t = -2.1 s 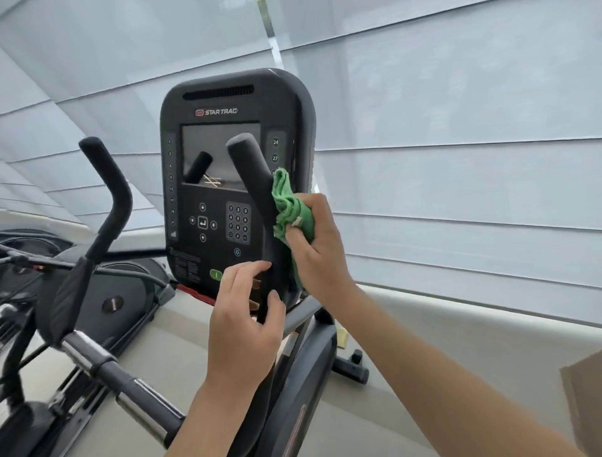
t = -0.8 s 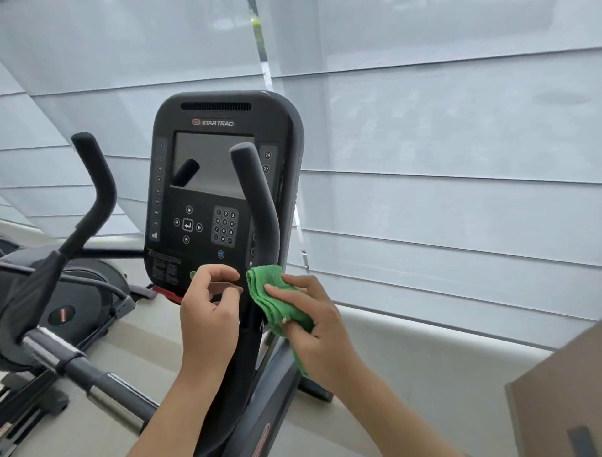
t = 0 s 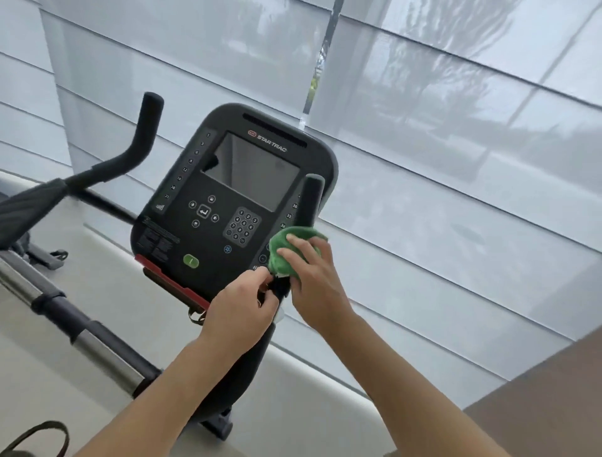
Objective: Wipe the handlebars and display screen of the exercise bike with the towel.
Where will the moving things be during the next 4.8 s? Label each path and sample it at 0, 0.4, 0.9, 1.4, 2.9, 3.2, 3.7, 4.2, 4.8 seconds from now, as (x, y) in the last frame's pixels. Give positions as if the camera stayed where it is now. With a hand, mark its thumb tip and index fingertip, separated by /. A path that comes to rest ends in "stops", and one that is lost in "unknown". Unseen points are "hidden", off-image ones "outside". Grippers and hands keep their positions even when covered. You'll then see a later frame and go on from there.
green towel: (292, 249) (288, 244) (302, 200) (266, 263) (266, 263) (254, 290) (261, 309) (256, 340) (240, 335)
left hand: (271, 289)/(273, 288) (266, 309)/(268, 275) (252, 347)/(253, 311) (248, 357)/(246, 308) (223, 342)/(224, 336) (214, 342)/(215, 318) (224, 347)/(223, 315) (219, 353)/(225, 320) (234, 351)/(225, 307)
right hand: (299, 266)/(286, 247) (307, 262)/(292, 236) (283, 226)/(283, 219) (265, 278)/(259, 272) (246, 276)/(252, 276) (232, 308)/(235, 309) (249, 322)/(249, 309) (259, 363)/(256, 345) (246, 354)/(240, 332)

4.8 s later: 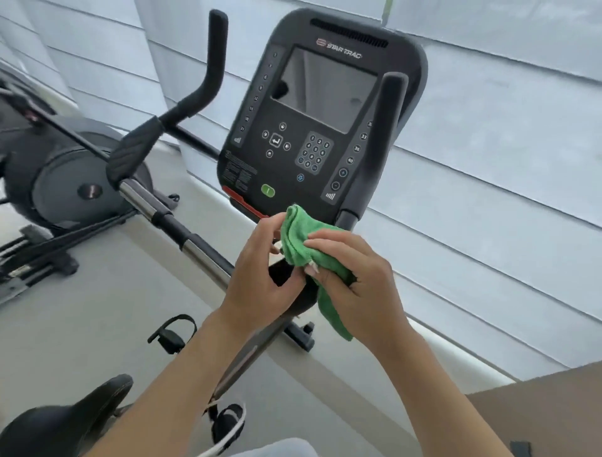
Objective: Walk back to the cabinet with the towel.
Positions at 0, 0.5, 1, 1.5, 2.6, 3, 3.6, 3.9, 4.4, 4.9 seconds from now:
green towel: (310, 247) (216, 337) outside hidden hidden hidden hidden hidden hidden hidden
left hand: (306, 262)/(296, 221) (211, 341)/(193, 326) outside unknown
right hand: (317, 265)/(311, 244) (217, 339)/(195, 321) outside unknown

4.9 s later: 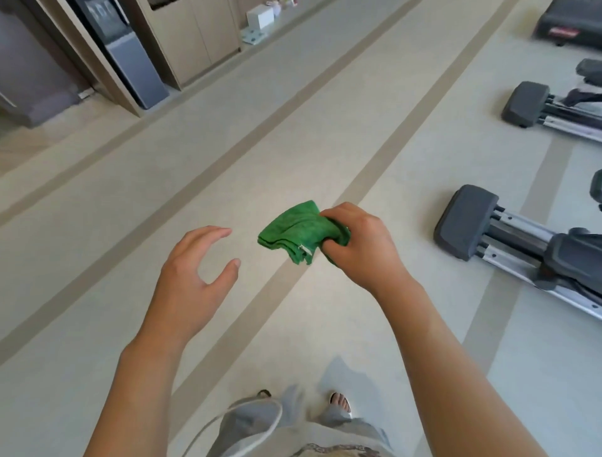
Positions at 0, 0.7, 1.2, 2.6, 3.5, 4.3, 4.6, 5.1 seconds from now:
green towel: (301, 232) (199, 121) (181, 95) (166, 8) outside outside outside outside
left hand: (235, 262)/(232, 234) (147, 130)/(145, 110) (132, 107)/(128, 90) (137, 5)/outside outside outside outside outside
right hand: (330, 242)/(318, 226) (221, 126)/(211, 113) (199, 96)/(191, 87) (179, 9)/(171, 3) outside outside outside outside

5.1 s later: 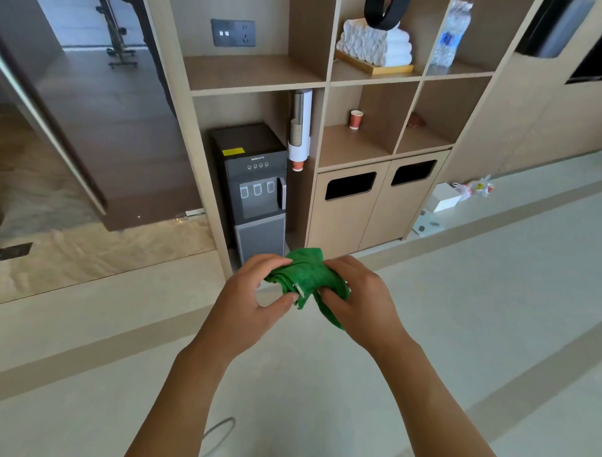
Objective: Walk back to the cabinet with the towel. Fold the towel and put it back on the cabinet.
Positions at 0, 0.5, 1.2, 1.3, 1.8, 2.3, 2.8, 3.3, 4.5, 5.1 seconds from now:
green towel: (308, 280) (299, 205) (311, 142) (308, 139) (277, 103) (265, 64) (263, 37) (278, 67) (271, 70) (266, 66)
left hand: (291, 294)/(293, 263) (279, 195)/(285, 190) (301, 127)/(299, 130) (302, 121)/(298, 127) (267, 86)/(270, 88) (245, 53)/(249, 45) (239, 28)/(246, 22) (272, 72)/(268, 66) (282, 72)/(276, 69) (228, 36)/(234, 37)
right hand: (323, 286)/(320, 271) (313, 205)/(305, 189) (314, 141)/(315, 138) (311, 137)/(312, 136) (276, 93)/(272, 87) (272, 49)/(275, 56) (270, 2)/(274, 16) (291, 45)/(287, 35) (286, 73)/(281, 69) (273, 30)/(271, 32)

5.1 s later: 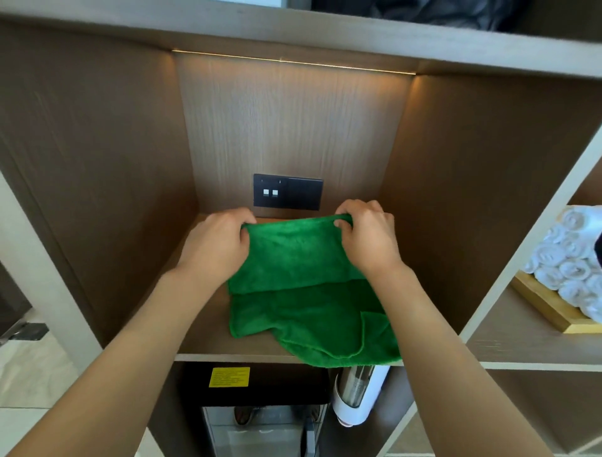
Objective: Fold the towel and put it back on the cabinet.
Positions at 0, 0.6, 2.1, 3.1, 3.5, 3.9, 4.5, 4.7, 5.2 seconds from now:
green towel: (309, 287) (305, 292) (305, 287) (307, 280) (310, 287) (305, 298) (302, 297) stops
left hand: (241, 229)/(255, 230) (290, 300)/(293, 282) (231, 301)/(247, 291) (287, 303)/(294, 288) (225, 300)/(251, 307) (280, 363)/(279, 342) (251, 346)/(263, 342) (239, 353)/(256, 343) (223, 355)/(230, 358)
right hand: (342, 219)/(338, 221) (335, 286)/(324, 277) (351, 337)/(343, 329) (319, 291)/(320, 301) (305, 345)/(306, 323) (372, 370)/(356, 344) (364, 355)/(358, 344) (370, 362)/(362, 347) (373, 357)/(360, 350)

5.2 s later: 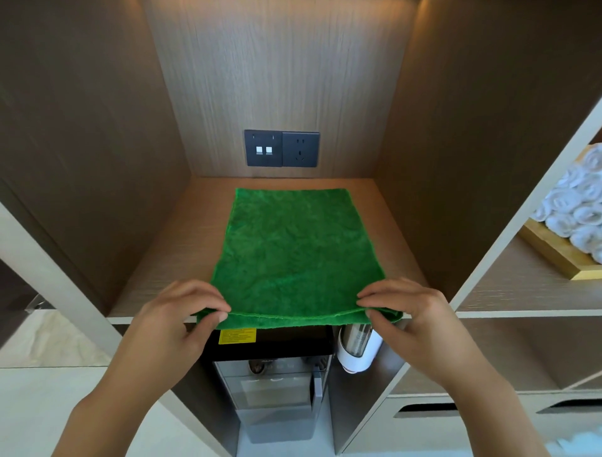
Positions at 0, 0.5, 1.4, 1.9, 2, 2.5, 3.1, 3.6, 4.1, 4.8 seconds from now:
green towel: (296, 257) (297, 259) (298, 262) (297, 279) (297, 289) (299, 299) (296, 310) (282, 289) (287, 284) (304, 308)
left hand: (222, 317)/(228, 318) (215, 296)/(225, 301) (282, 244)/(273, 215) (284, 273)/(268, 238) (282, 289)/(268, 248) (262, 321)/(263, 285) (228, 274)/(226, 273) (254, 258)/(263, 242) (269, 288)/(261, 260) (286, 295)/(289, 260)
right hand: (374, 311)/(360, 306) (388, 295)/(377, 288) (317, 236)/(322, 211) (308, 271)/(320, 234) (311, 285)/(323, 244) (349, 316)/(337, 280) (377, 262)/(374, 262) (317, 250)/(309, 243) (303, 272)/(294, 248) (320, 304)/(318, 262)

